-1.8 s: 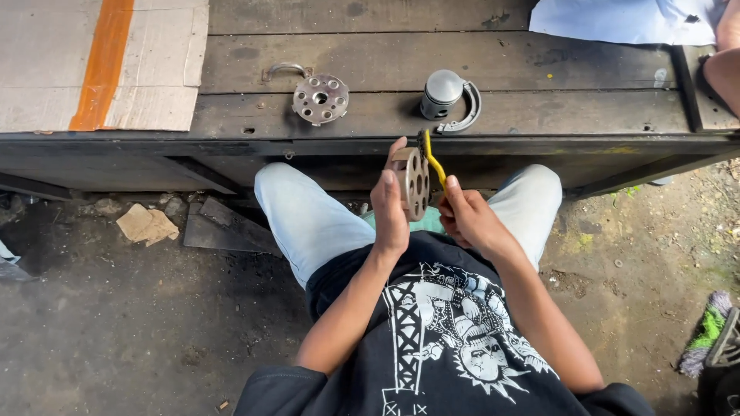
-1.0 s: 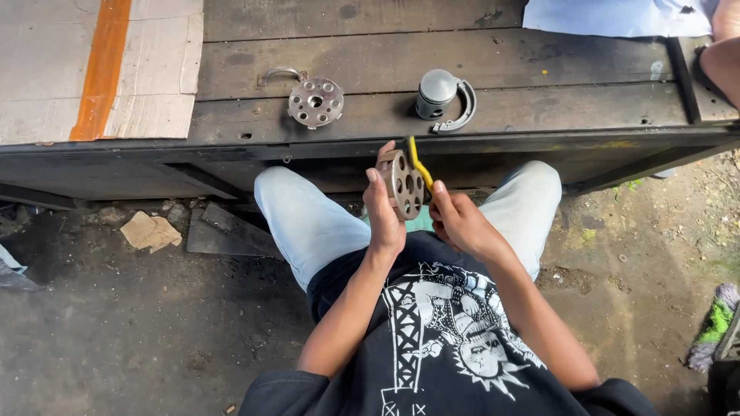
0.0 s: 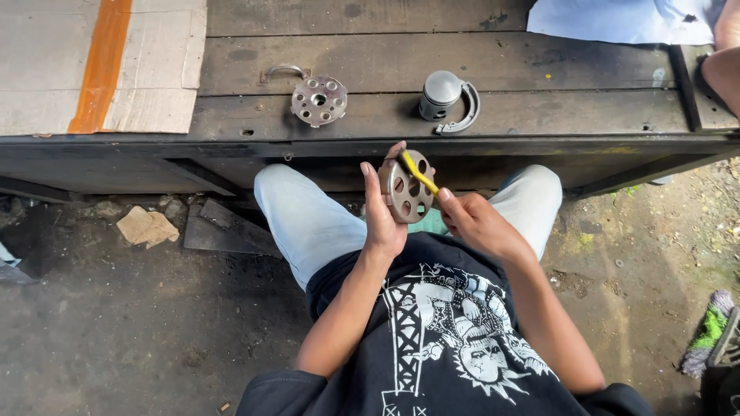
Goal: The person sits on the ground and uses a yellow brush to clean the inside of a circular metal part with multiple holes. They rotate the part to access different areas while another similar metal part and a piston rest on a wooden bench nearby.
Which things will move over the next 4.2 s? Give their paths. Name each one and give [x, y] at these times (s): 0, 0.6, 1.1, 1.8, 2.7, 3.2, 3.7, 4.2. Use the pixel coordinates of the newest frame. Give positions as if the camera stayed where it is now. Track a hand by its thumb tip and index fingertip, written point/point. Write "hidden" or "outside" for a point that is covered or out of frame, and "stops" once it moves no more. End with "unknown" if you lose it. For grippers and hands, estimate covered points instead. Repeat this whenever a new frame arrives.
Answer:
yellow brush: [422, 177] [430, 185] [431, 187] [424, 201] [439, 186] [443, 196] [436, 203] [462, 175]
left hand: [361, 167]/[400, 143] [418, 194]/[395, 141] [416, 197]/[403, 142] [414, 199]/[404, 141] [423, 202]/[414, 143] [422, 204]/[415, 144] [420, 200]/[410, 142] [423, 206]/[415, 149]
right hand: [439, 188]/[458, 228] [460, 197]/[474, 224] [460, 200]/[471, 223] [454, 208]/[471, 232] [475, 197]/[485, 226] [477, 205]/[489, 231] [466, 211]/[481, 235] [491, 184]/[494, 220]

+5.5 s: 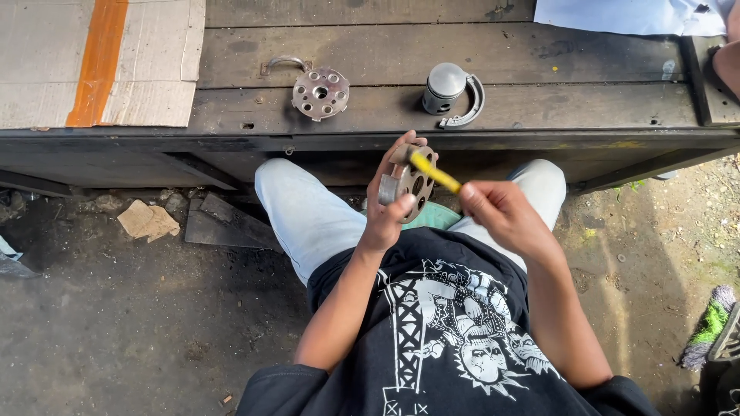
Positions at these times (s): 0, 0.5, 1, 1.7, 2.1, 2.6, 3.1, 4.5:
round metal clutch drum with large holes: [409, 183] [410, 180] [412, 181] [381, 184] [372, 186] [371, 186] [364, 187] [363, 185]
yellow brush: [437, 174] [423, 193] [426, 196] [404, 192] [402, 192] [392, 206] [396, 194] [396, 192]
left hand: [412, 198]/[409, 138] [356, 167]/[408, 133] [364, 160]/[413, 137] [340, 161]/[360, 169] [332, 161]/[342, 178] [328, 164]/[338, 178] [331, 161]/[330, 179] [326, 162]/[328, 178]
right hand: [464, 188]/[470, 221] [450, 202]/[461, 227] [456, 205]/[470, 230] [431, 204]/[450, 231] [432, 203]/[453, 228] [422, 210]/[445, 237] [425, 203]/[446, 234] [426, 203]/[443, 229]

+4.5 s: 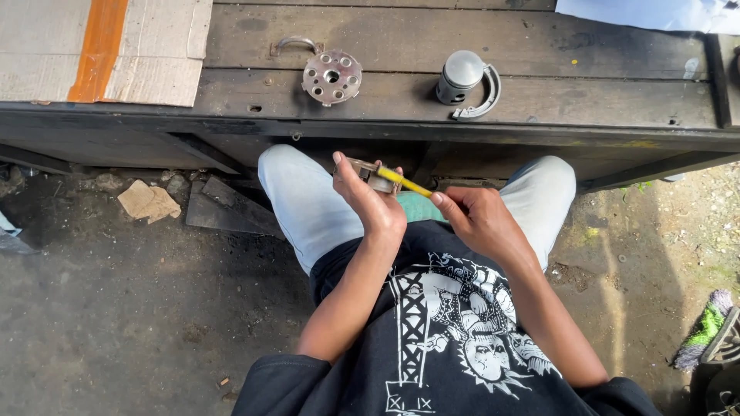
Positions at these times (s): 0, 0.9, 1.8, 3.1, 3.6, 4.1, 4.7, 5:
round metal clutch drum with large holes: [372, 176] [367, 173] [373, 172] [381, 168] [384, 163] stops
yellow brush: [406, 184] [407, 182] [401, 192] [406, 180] [432, 157] [431, 159] [439, 158] [434, 170]
left hand: [335, 151]/[336, 167] [327, 150]/[340, 163] [329, 151]/[347, 161] [344, 150]/[378, 157] [344, 146]/[379, 147] [349, 144]/[393, 140] [351, 147]/[394, 140] [354, 150]/[395, 144]
right hand: [436, 197]/[453, 224] [434, 195]/[450, 224] [431, 202]/[448, 228] [436, 190]/[453, 219] [455, 177]/[458, 206] [455, 176]/[462, 210] [462, 169]/[470, 207] [458, 175]/[471, 214]

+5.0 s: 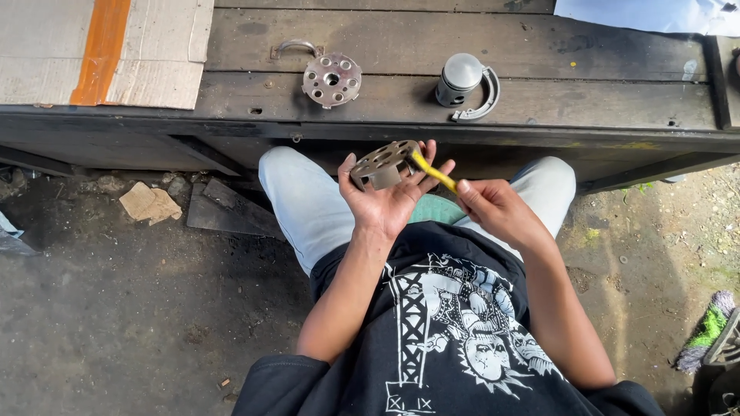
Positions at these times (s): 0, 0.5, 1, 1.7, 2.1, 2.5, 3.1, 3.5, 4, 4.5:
yellow brush: [434, 171] [437, 162] [432, 171] [442, 163] [434, 175] [438, 168] [431, 195] [431, 195] [439, 178] [441, 180]
left hand: [354, 152]/[394, 146] [351, 152]/[392, 145] [353, 154]/[393, 149] [342, 144]/[387, 118] [347, 149]/[399, 120] [346, 151]/[398, 120] [327, 151]/[364, 104] [330, 158]/[355, 102] [348, 169]/[361, 102] [373, 181]/[378, 107]
right hand: [457, 177]/[471, 215] [460, 170]/[469, 207] [454, 182]/[470, 218] [468, 175]/[473, 210] [460, 185]/[468, 216] [462, 190]/[472, 221] [466, 206]/[478, 234] [466, 202]/[481, 231] [470, 190]/[482, 221] [472, 191]/[482, 223]

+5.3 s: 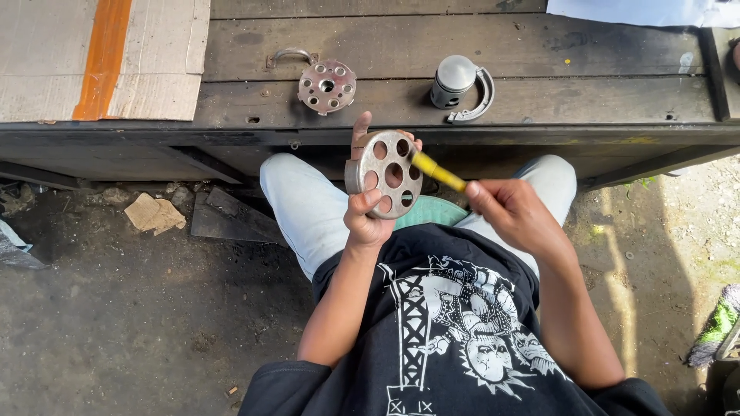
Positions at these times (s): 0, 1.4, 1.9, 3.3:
round metal clutch drum with large holes: [386, 173] [391, 174] [406, 180] [411, 181]
left hand: [376, 192]/[364, 115] [377, 191]/[373, 115] [391, 194]/[394, 119] [393, 190]/[412, 122]
right hand: [469, 188]/[480, 220] [468, 191]/[482, 223] [483, 177]/[488, 208] [479, 188]/[499, 218]

